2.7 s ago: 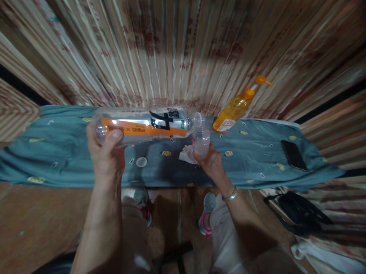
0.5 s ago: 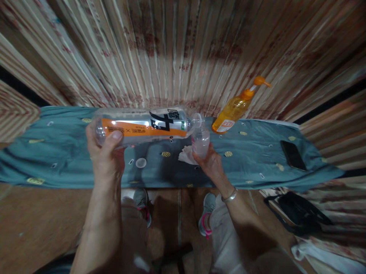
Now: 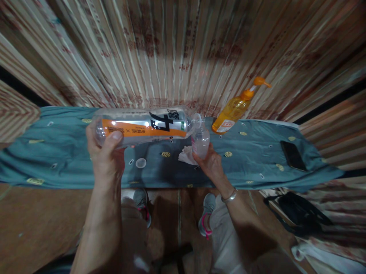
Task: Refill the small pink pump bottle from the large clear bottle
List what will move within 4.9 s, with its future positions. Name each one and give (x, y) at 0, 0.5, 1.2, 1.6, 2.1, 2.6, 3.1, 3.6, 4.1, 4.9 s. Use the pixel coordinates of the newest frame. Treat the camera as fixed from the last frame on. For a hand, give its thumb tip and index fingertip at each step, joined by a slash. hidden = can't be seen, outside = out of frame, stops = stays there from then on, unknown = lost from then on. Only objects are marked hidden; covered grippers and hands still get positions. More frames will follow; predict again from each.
left hand: (125, 134)/(104, 118) (126, 133)/(105, 117) (129, 133)/(111, 116) (130, 133)/(112, 115) (132, 133)/(113, 117) (132, 134)/(113, 120) (132, 134)/(114, 120) (132, 134)/(115, 119) (133, 135)/(116, 120) (134, 134)/(118, 117)

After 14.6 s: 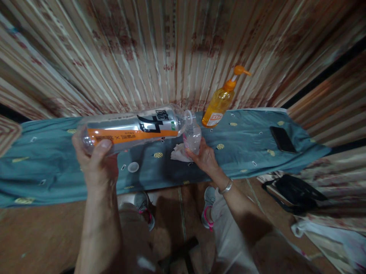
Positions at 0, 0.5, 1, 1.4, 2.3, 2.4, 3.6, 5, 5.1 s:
left hand: (117, 143)/(94, 129) (116, 141)/(95, 125) (118, 140)/(89, 123) (116, 141)/(93, 127) (118, 141)/(94, 125) (118, 141)/(95, 126) (118, 142)/(91, 122) stops

